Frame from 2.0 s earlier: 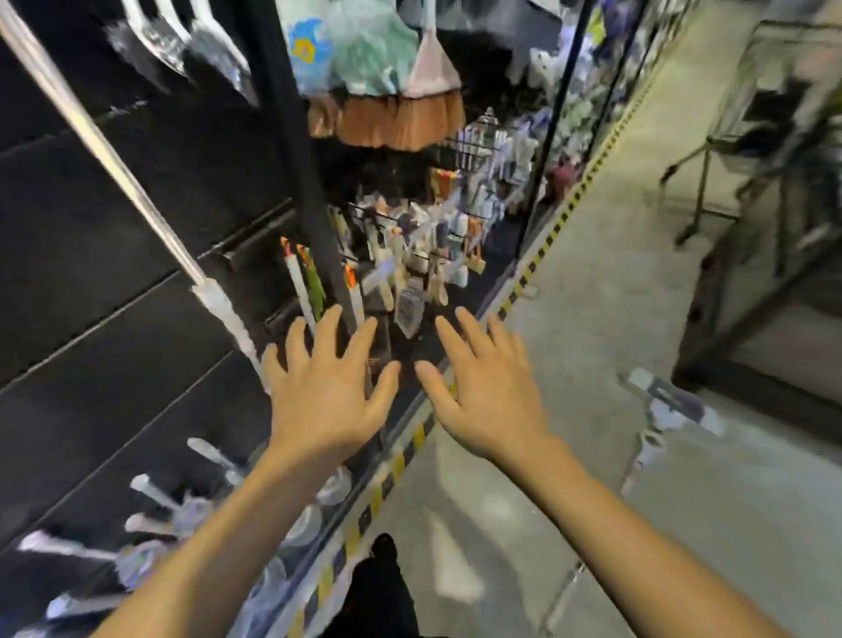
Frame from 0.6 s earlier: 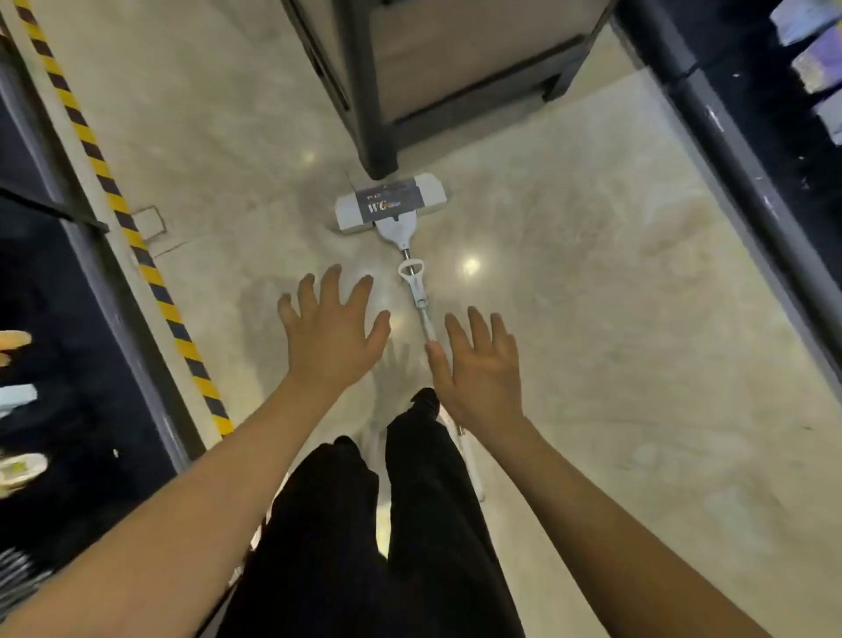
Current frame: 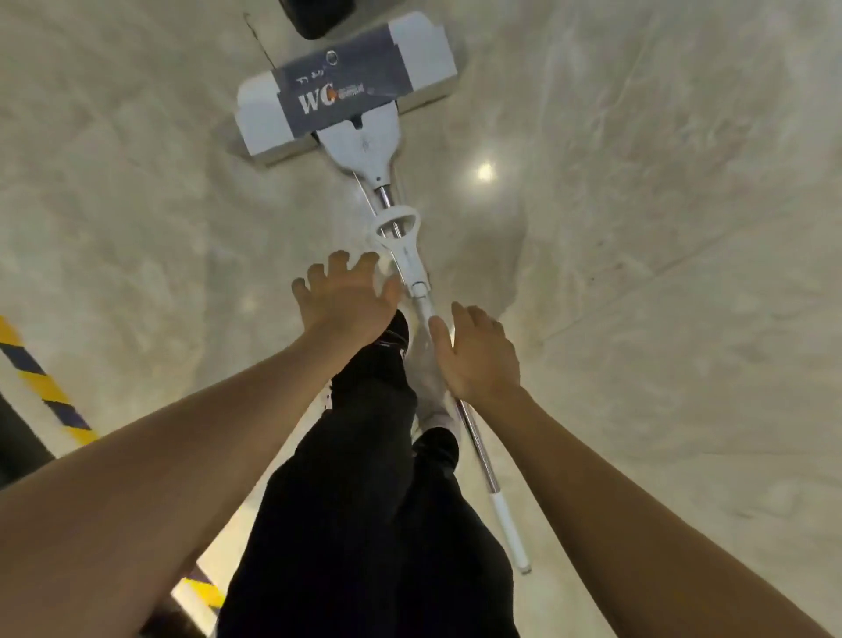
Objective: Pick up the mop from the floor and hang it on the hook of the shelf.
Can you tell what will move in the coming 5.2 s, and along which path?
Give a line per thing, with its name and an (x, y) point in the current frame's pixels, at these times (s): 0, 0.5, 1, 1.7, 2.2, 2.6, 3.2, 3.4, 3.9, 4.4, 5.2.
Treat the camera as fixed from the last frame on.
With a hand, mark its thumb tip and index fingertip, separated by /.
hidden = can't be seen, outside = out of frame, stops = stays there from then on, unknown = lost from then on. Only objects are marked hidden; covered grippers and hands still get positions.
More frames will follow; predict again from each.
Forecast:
white sponge mop with steel handle: (428, 316) (427, 319) (442, 352) hidden hidden hidden hidden hidden hidden hidden hidden
left hand: (391, 279)/(371, 261) (417, 224)/(411, 247) (422, 249)/(425, 274) unknown
right hand: (437, 320)/(452, 314) (427, 289)/(426, 320) (442, 325)/(448, 377) unknown

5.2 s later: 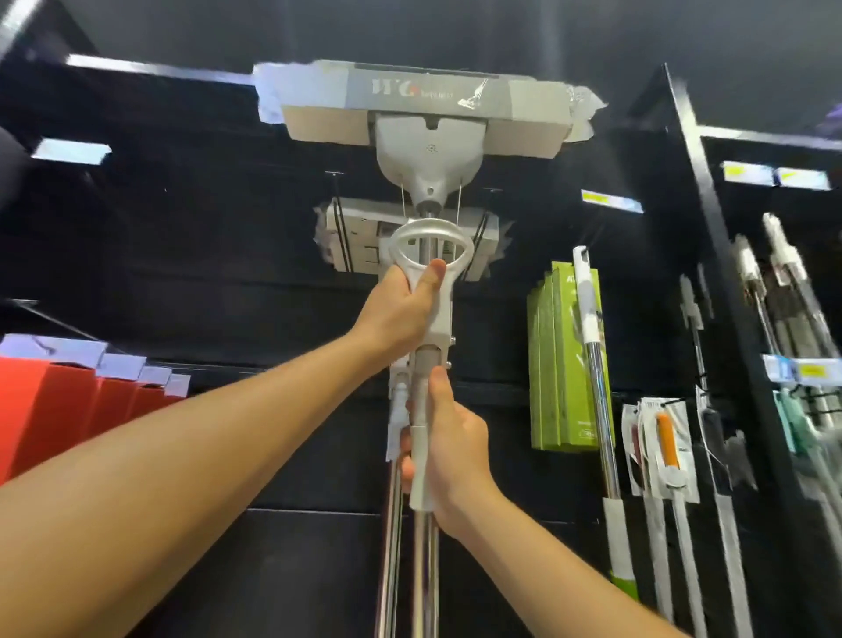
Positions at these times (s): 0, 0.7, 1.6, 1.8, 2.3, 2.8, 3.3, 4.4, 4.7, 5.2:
white sponge mop with steel handle: (425, 375) (393, 340) (405, 383) (402, 382) (400, 389) (403, 403) (403, 416) (394, 491) (385, 517) (381, 531)
left hand: (440, 259)/(440, 292) (401, 256)/(398, 284) (415, 310)/(418, 320) (411, 310)/(416, 321) (411, 321)/(411, 331) (403, 392)/(390, 392) (390, 536)/(370, 519) outside outside outside
right hand: (429, 367)/(405, 429) (397, 331)/(380, 359) (409, 378)/(390, 401) (405, 377)/(387, 401) (403, 384)/(387, 407) (398, 460)/(400, 467) (423, 567)/(437, 547) outside outside outside

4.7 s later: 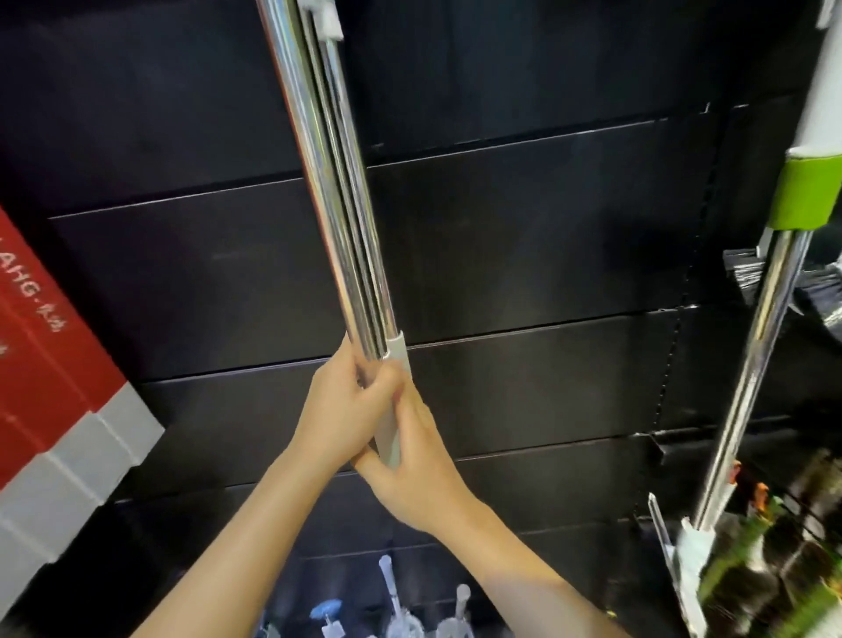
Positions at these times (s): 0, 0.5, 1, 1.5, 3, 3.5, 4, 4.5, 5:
white sponge mop with steel handle: (309, 145) (313, 172) (337, 193) (321, 196) outside outside outside outside outside
left hand: (394, 357)/(392, 337) (386, 364)/(402, 359) (398, 356)/(424, 326) (391, 356)/(391, 331) (377, 251)/(374, 241) (338, 84)/(330, 53) (333, 81)/(326, 51) (329, 88)/(326, 70) (331, 83)/(342, 71)
right hand: (345, 439)/(370, 360) (394, 359)/(403, 323) (395, 345)/(390, 321) (386, 338)/(379, 338) (372, 264)/(369, 260) (332, 32)/(329, 94) (330, 9)/(298, 88) (337, 5)/(305, 82) (333, 2)/(300, 92)

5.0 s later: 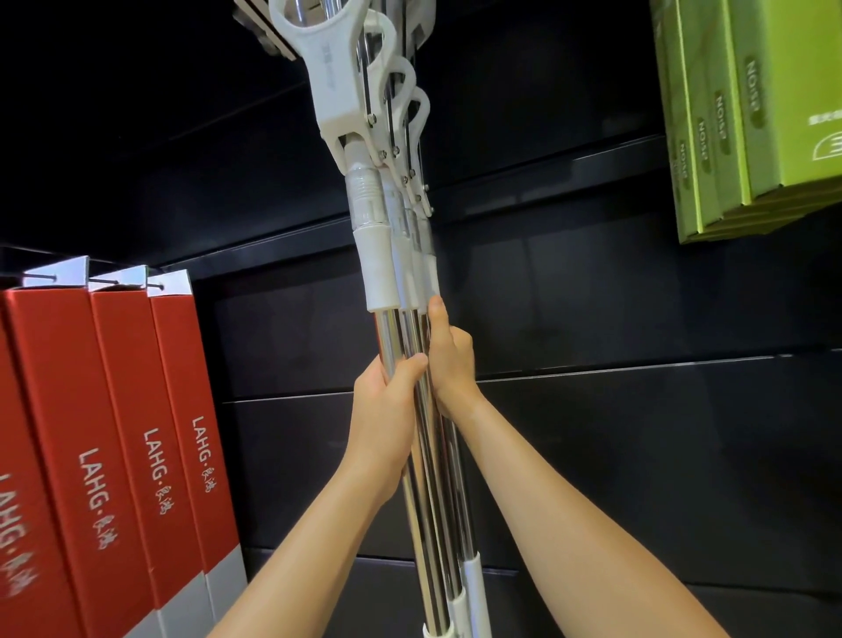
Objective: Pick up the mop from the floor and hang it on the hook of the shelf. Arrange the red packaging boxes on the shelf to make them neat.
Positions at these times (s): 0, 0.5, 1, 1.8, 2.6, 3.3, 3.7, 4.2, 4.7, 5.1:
white sponge mop with steel handle: (376, 263) (375, 265) (374, 267) (376, 277) (358, 300) (358, 300) (358, 300) hidden hidden hidden
long red LAHG box: (24, 500) (24, 500) (24, 500) (24, 500) (24, 500) (24, 500) (24, 500) (24, 500) outside outside
long red LAHG box: (86, 467) (86, 467) (86, 467) (86, 467) (86, 467) (86, 467) (86, 467) (86, 467) (55, 520) (59, 517)
long red LAHG box: (147, 447) (147, 447) (147, 447) (147, 447) (147, 447) (147, 447) (147, 447) (147, 447) (120, 497) (120, 496)
long red LAHG box: (197, 428) (197, 428) (197, 428) (197, 428) (197, 428) (197, 428) (197, 428) (197, 428) (201, 463) (204, 462)
left hand: (416, 356)/(427, 343) (416, 357)/(428, 343) (418, 374)/(423, 348) (415, 387)/(426, 382) outside/(304, 619) outside outside outside outside outside
right hand: (430, 295)/(407, 336) (432, 298)/(411, 338) (434, 322)/(420, 333) (436, 382)/(439, 376) outside/(375, 625) outside outside outside/(143, 607) (197, 543)/(234, 519) (188, 542)/(223, 525)

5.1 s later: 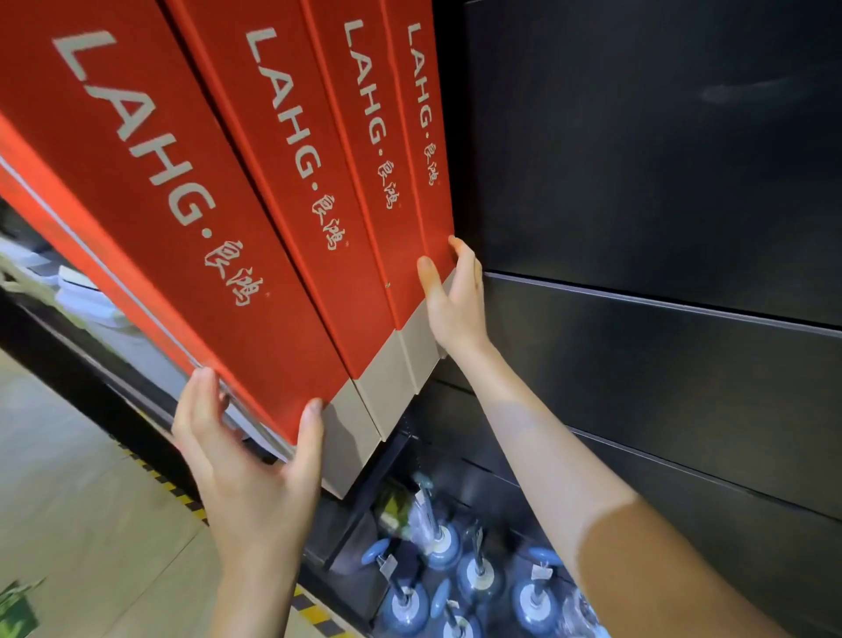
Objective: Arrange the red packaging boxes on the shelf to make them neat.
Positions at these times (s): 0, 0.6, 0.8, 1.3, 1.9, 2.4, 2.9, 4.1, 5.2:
long red LAHG box: (164, 197) (122, 227) (125, 212) (137, 205) (154, 209) (148, 204) (144, 207) (128, 177) (66, 64)
long red LAHG box: (305, 158) (279, 185) (281, 175) (296, 167) (304, 171) (303, 167) (303, 170) (286, 132) (257, 60)
long red LAHG box: (379, 145) (359, 169) (361, 160) (369, 153) (374, 157) (376, 154) (376, 157) (366, 119) (341, 64)
long red LAHG box: (429, 132) (413, 154) (415, 146) (419, 140) (419, 150) (421, 148) (421, 151) (416, 114) (405, 24)
left hand: (319, 405)/(213, 371) (282, 434)/(181, 394) (291, 430)/(180, 380) (307, 405)/(197, 368) (310, 401)/(203, 362) (313, 401)/(211, 361) (311, 399)/(209, 364) (316, 398)/(203, 355) unknown
right hand: (421, 256)/(448, 238) (411, 273)/(429, 259) (414, 266)/(427, 257) (400, 268)/(434, 244) (365, 276)/(406, 235) (362, 276)/(404, 236) (360, 277)/(402, 238) (396, 270)/(426, 229) outside

